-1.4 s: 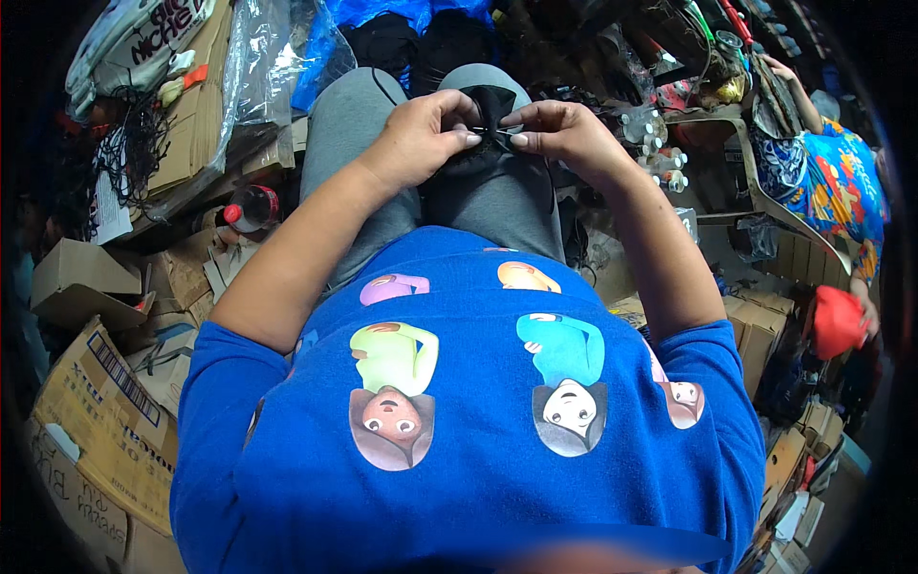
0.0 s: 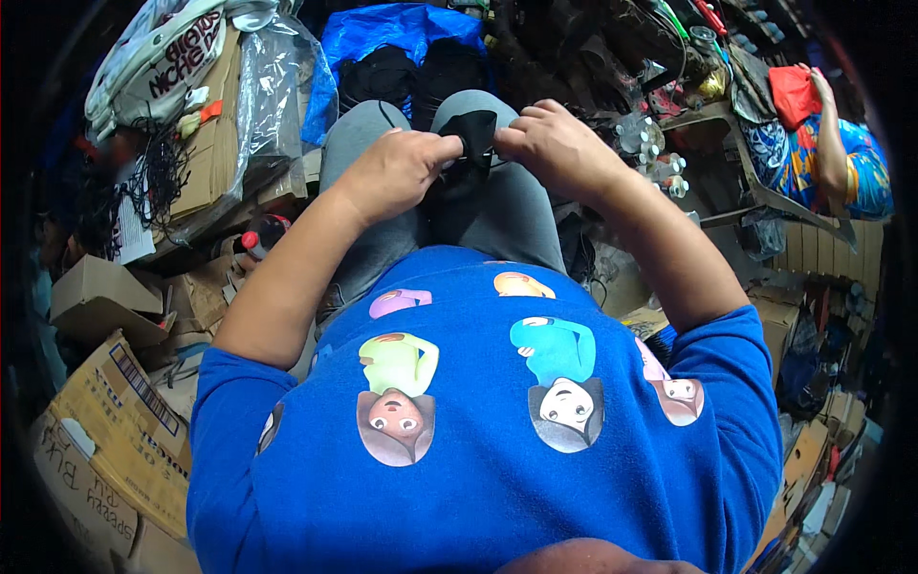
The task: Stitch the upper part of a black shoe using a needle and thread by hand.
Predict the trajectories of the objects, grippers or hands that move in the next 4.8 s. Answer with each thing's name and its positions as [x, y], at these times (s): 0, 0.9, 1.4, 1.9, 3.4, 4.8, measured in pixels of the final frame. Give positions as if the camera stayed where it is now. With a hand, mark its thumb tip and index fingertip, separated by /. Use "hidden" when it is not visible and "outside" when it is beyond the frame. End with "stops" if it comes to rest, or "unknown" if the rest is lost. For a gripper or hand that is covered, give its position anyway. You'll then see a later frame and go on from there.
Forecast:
black shoe upper: [468, 148] [455, 155] [455, 155] [455, 155] [457, 169] [459, 158]
thin black lace: [479, 152] [448, 159] [436, 177] [449, 135] [494, 150] [469, 174]
left hand: [444, 164]/[454, 157] [329, 184]/[340, 174] [244, 153]/[277, 164] unknown
right hand: [514, 151]/[508, 147] [568, 160]/[567, 156] [569, 87]/[547, 110] [719, 227]/[717, 216] [527, 160]/[517, 165] [588, 150]/[579, 171]

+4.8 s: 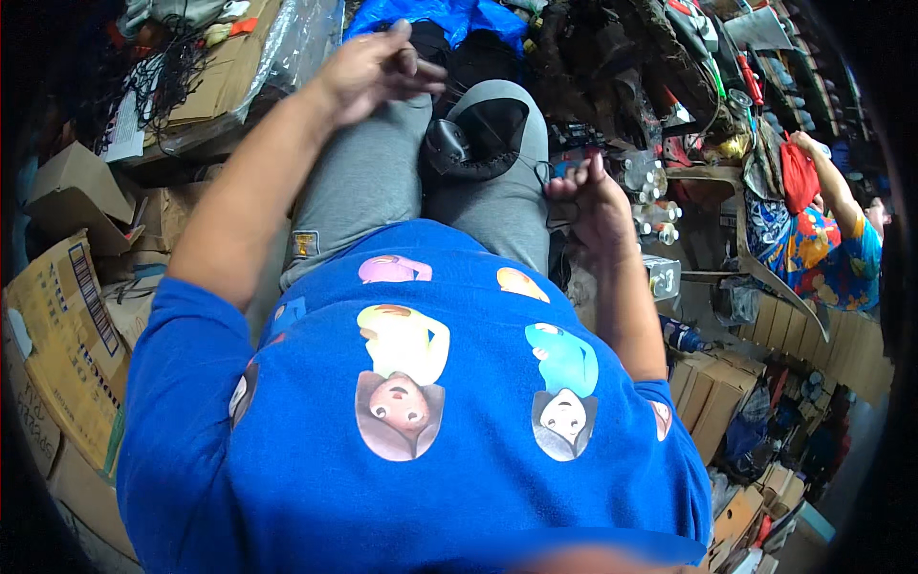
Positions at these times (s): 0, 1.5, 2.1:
thin black lace: [480, 158] [515, 166] [514, 168]
left hand: [397, 24]/[396, 58] [512, 131]/[518, 124] [496, 130]/[524, 129]
right hand: [601, 170]/[587, 187] [577, 167]/[570, 156] [552, 170]/[538, 152]

